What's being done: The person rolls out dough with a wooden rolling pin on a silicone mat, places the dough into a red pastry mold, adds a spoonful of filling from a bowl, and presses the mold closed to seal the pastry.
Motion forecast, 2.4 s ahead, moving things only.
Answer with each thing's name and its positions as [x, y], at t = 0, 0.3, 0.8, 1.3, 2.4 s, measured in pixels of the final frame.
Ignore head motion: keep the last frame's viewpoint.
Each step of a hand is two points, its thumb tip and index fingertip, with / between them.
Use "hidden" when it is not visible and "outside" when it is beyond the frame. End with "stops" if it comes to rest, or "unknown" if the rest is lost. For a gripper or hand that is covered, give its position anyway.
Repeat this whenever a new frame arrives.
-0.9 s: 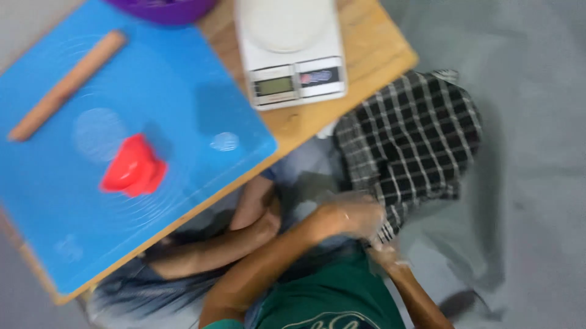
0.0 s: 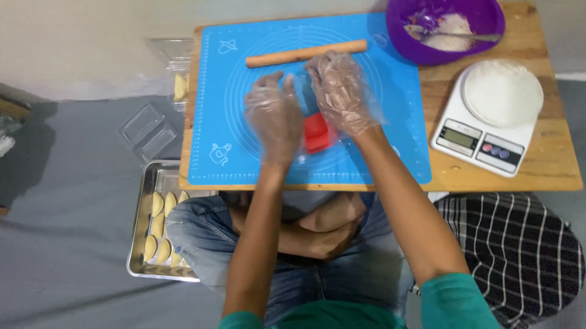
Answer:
red pastry mold: [317, 133] [317, 133] [317, 133] [319, 127] [313, 121]
left hand: [289, 81]/[280, 77] [293, 82]/[286, 81] [308, 88]/[296, 99] [316, 146]/[311, 137] [317, 122]/[305, 122]
right hand: [309, 64]/[310, 60] [298, 60]/[298, 62] [316, 75]/[313, 80] [326, 151]/[327, 151] [323, 153]/[322, 143]

